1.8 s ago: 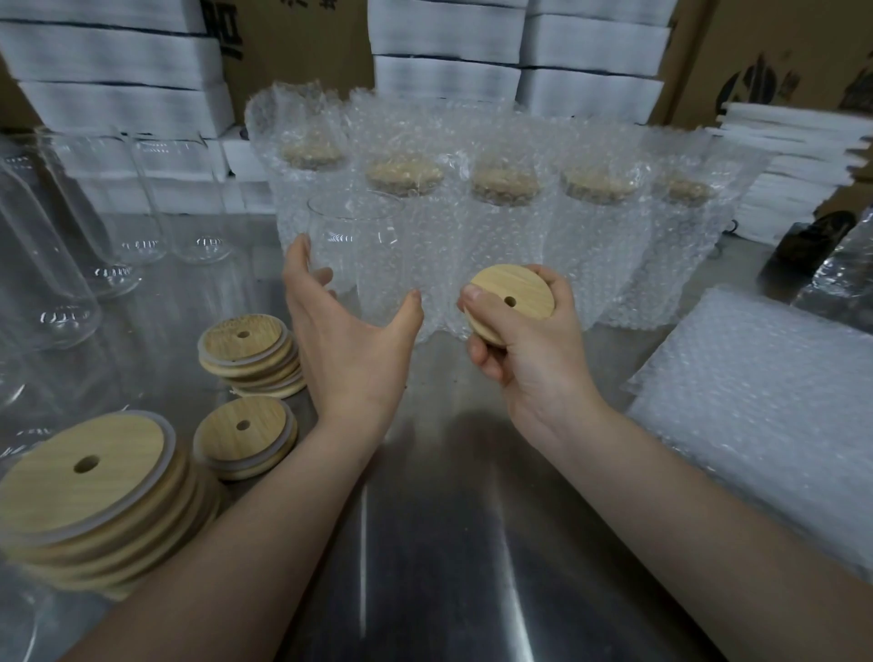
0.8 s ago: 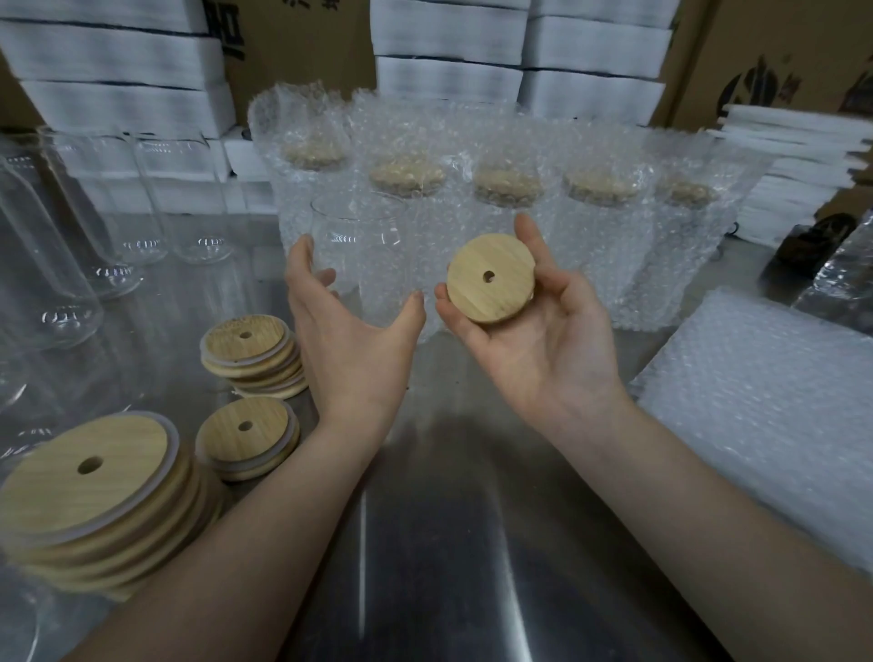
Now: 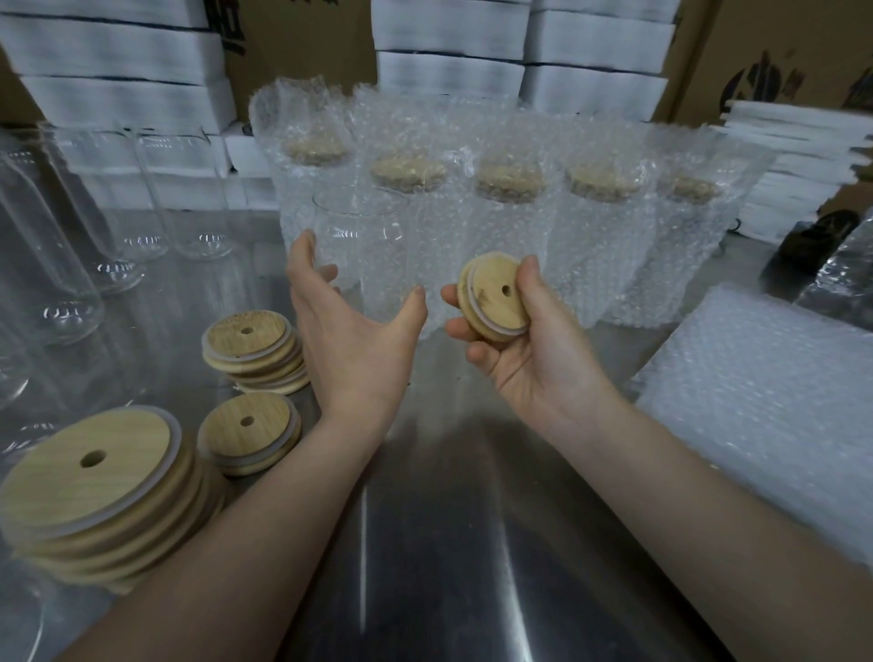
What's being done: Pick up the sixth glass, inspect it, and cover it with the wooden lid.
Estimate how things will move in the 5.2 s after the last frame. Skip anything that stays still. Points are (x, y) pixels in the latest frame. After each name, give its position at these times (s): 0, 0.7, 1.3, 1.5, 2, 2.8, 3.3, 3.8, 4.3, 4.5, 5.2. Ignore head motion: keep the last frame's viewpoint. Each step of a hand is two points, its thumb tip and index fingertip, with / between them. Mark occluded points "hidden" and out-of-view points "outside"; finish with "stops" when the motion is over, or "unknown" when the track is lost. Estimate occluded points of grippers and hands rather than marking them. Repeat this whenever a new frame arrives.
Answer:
clear glass tumbler: (364, 287) (365, 286) (364, 285) (364, 284) (364, 285) (458, 297) (454, 298) (450, 302) (446, 301) (441, 290) (361, 284)
round wooden lid: (498, 295) (499, 291) (499, 294) (498, 289) (499, 280) (549, 225) (528, 243) (524, 251) (515, 252) (497, 233) (357, 199)
bubble wrap bag: (775, 400) (775, 400) (775, 400) (775, 400) (775, 400) (775, 400) (775, 400) (775, 400) (775, 400) (775, 400) (752, 390)
left hand: (421, 285)/(310, 235) (422, 285)/(311, 236) (423, 285)/(310, 234) (421, 285)/(310, 235) (424, 285)/(312, 232) (468, 333)/(443, 221) (467, 336)/(448, 227) (466, 339)/(445, 233) (466, 333)/(445, 230) (479, 326)/(429, 222) (412, 281)/(291, 224)
right hand: (520, 258)/(465, 270) (462, 285)/(489, 249) (524, 271)/(489, 260) (512, 270)/(487, 256) (475, 277)/(498, 234) (539, 236)/(542, 177) (516, 259)/(512, 200) (509, 262)/(506, 205) (501, 265)/(495, 209) (503, 254)/(495, 194) (674, 347)/(674, 344)

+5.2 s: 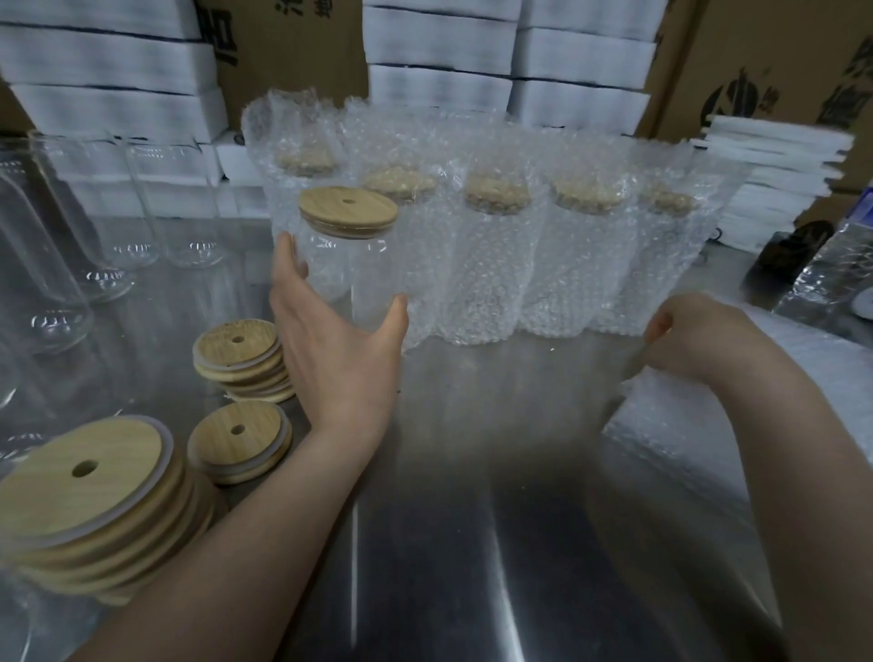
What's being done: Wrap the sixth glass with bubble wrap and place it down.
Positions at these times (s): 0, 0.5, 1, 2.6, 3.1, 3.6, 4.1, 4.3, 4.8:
clear glass tumbler: (352, 293) (336, 298) (335, 300) (335, 300) (332, 298) (434, 230) (531, 230) (528, 235) (542, 241)
round wooden lid: (348, 210) (330, 210) (331, 210) (331, 210) (326, 210) (544, 132) (616, 128) (611, 131) (605, 141)
bubble wrap bag: (730, 396) (684, 370) (599, 368) (533, 349) (513, 362) (494, 375) (518, 367) (522, 369) (515, 357)
left hand: (402, 291)/(283, 235) (401, 296)/(262, 236) (483, 316)/(450, 240) (458, 330)/(462, 346) unknown
right hand: (656, 354)/(657, 351) (678, 267)/(667, 234) (589, 252)/(596, 227) (551, 295)/(517, 251) (278, 304)/(331, 185) (451, 204)/(535, 142) (532, 208)/(627, 124) (521, 228)/(630, 126) (525, 225)/(634, 133)

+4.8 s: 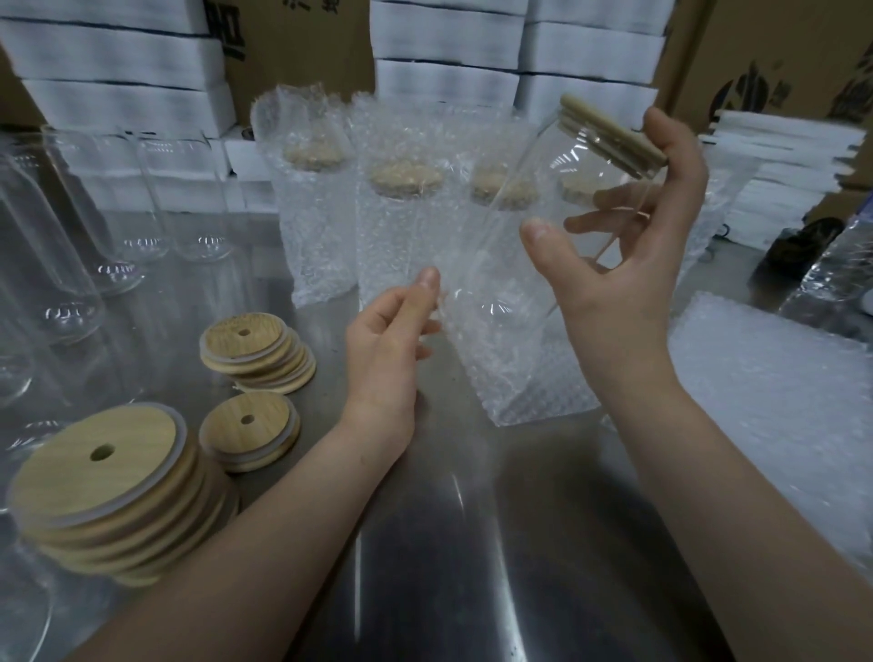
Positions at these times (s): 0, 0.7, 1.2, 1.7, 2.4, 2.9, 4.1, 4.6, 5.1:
clear glass tumbler: (548, 235) (541, 243) (569, 242) (559, 244) (520, 246) (475, 271) (483, 279) (475, 297) (477, 304)
round wooden lid: (612, 135) (616, 138) (691, 168) (674, 187) (581, 140) (492, 191) (501, 184) (481, 208) (485, 216)
bubble wrap bag: (521, 348) (500, 352) (510, 353) (509, 351) (503, 354) (473, 357) (470, 318) (474, 310) (478, 295)
left hand: (439, 269)/(447, 297) (523, 352)/(440, 234) (486, 357)/(458, 239) (507, 334)/(449, 256) (543, 354)/(441, 244) (513, 319)/(410, 227) (518, 324)/(463, 254) (512, 307)/(443, 246) (505, 322)/(431, 243)
right hand: (532, 218)/(641, 127) (533, 203)/(633, 140) (616, 168)/(700, 167) (602, 180)/(680, 197) (507, 218)/(599, 135) (448, 278)/(508, 183) (460, 265)/(515, 177) (480, 252)/(491, 200) (556, 267)/(534, 208)

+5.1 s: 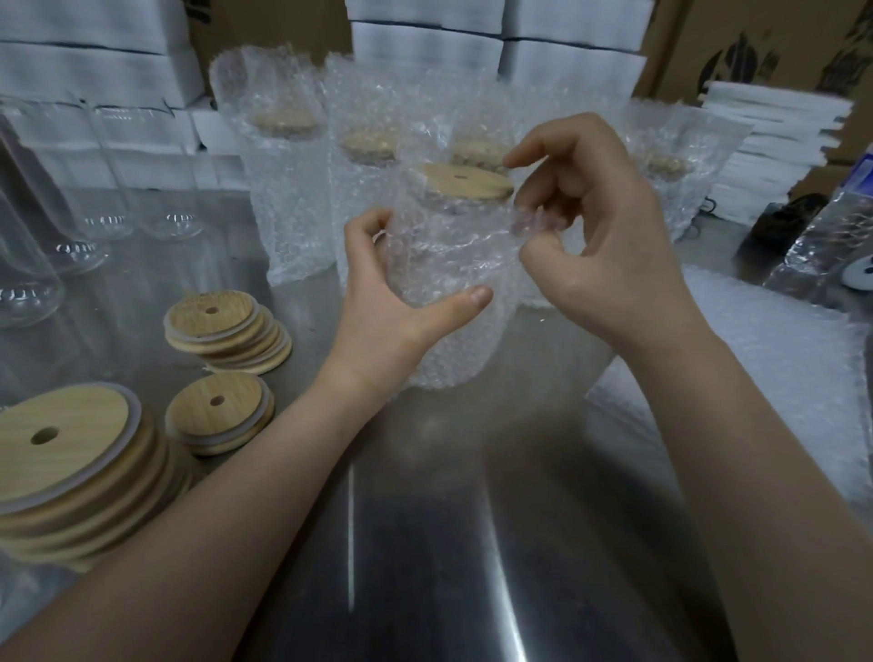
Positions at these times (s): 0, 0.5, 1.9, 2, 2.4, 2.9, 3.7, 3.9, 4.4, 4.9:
round wooden lid: (464, 183) (476, 186) (475, 184) (479, 184) (487, 185) (464, 187) (470, 186) (470, 188) (460, 183) (461, 187)
bubble wrap bag: (457, 266) (463, 247) (456, 252) (457, 251) (461, 253) (450, 252) (454, 255) (453, 256) (448, 255) (451, 262)
left hand: (485, 294)/(407, 212) (475, 289)/(430, 235) (425, 150)/(433, 152) (432, 142)/(436, 156) (421, 166)/(437, 116) (404, 149)/(415, 106) (435, 192)/(425, 140) (444, 174)/(431, 157) (404, 179)/(440, 153) (392, 216)/(404, 196)
right hand: (537, 234)/(513, 170) (530, 180)/(560, 105) (515, 188)/(522, 174) (516, 194)/(511, 174) (536, 173)/(543, 135) (517, 184)/(488, 175) (525, 182)/(518, 167) (526, 182)/(525, 162) (530, 199)/(518, 168) (522, 214)/(518, 193)

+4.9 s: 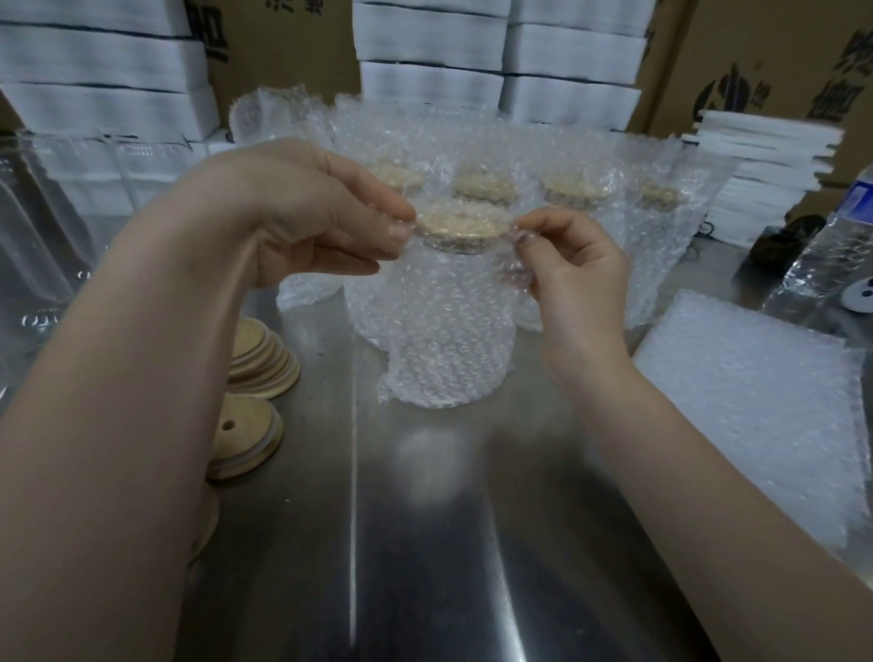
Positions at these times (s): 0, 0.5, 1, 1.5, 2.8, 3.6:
clear glass tumbler: (453, 311) (440, 309) (412, 320) (343, 311) (312, 261) (291, 250)
round wooden lid: (462, 224) (448, 219) (423, 233) (357, 205) (305, 184) (282, 178)
bubble wrap bag: (453, 293) (437, 295) (410, 309) (343, 304) (310, 239) (290, 231)
left hand: (398, 253)/(409, 234) (410, 257)/(395, 202) (443, 324)/(450, 200) (392, 260)/(335, 199) (343, 216)/(238, 157) (322, 213)/(229, 176)
right hand: (521, 246)/(517, 228) (431, 257)/(462, 226) (394, 326)/(420, 222) (345, 301)/(376, 226) (401, 337)/(393, 284) (396, 344)/(377, 299)

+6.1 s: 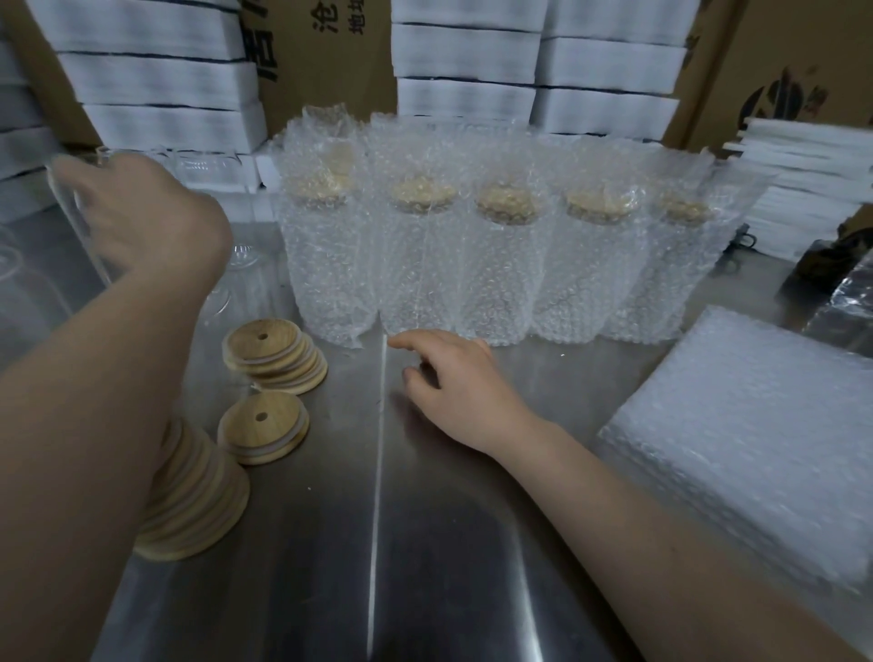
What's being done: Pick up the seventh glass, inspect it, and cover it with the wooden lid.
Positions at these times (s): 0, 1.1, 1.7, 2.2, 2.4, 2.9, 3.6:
clear glass tumbler: hidden hidden (479, 305) (466, 320) (470, 316) (482, 311) (483, 307)

